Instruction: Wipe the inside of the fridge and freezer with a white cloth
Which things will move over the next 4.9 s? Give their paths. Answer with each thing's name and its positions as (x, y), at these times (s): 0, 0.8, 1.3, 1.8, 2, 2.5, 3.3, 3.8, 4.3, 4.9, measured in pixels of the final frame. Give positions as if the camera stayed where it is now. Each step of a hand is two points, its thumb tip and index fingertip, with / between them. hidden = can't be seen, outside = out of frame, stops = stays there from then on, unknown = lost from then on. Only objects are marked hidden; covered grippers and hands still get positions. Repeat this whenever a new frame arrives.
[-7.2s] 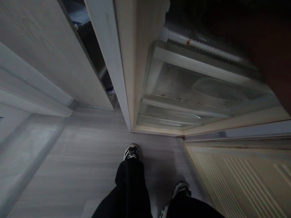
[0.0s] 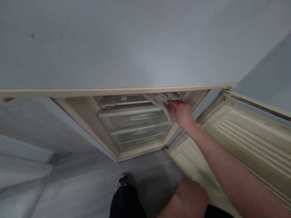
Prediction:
white cloth: (160, 103) (174, 158) (186, 155) (206, 149) (182, 140) (166, 128) hidden hidden (119, 110) (122, 141)
white plastic freezer drawer: (136, 117) (146, 114) (146, 126) (149, 135) (144, 134) (148, 145) (151, 146) (151, 148) (151, 146) (153, 148)
right hand: (172, 104)/(169, 106) (181, 139)/(176, 145) unknown

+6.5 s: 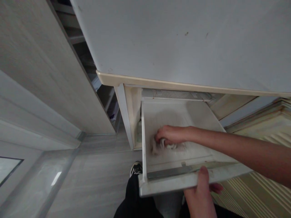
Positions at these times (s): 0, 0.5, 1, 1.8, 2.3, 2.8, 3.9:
white cloth: (161, 144) (161, 107) (177, 165) (185, 148) (176, 109) (190, 162) (200, 113)
left hand: (201, 162)/(201, 167) (202, 162)/(204, 168) (201, 162)/(198, 163) (202, 162)/(201, 166) (202, 161)/(205, 167) (204, 162)/(205, 166) (206, 162)/(207, 167)
right hand: (165, 146)/(159, 146) (169, 110)/(164, 106) (180, 164)/(177, 163) (185, 145)/(181, 143) (179, 110)/(178, 107) (201, 158)/(195, 159) (198, 126)/(196, 128)

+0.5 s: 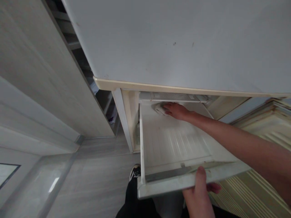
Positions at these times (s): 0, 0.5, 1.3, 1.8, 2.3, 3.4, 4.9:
white cloth: (160, 109) (177, 167) (184, 150) (174, 111) (189, 164) (198, 115) (187, 160)
left hand: (199, 163)/(202, 169) (199, 163)/(196, 164) (200, 162)/(200, 168) (200, 162)/(204, 168) (202, 162)/(204, 167) (203, 163)/(206, 168) (215, 168)/(213, 170)
right hand: (167, 112)/(163, 108) (179, 166)/(176, 165) (184, 146)/(180, 144) (178, 112)/(177, 109) (200, 159)/(194, 160) (196, 127)/(194, 129) (198, 168)/(207, 171)

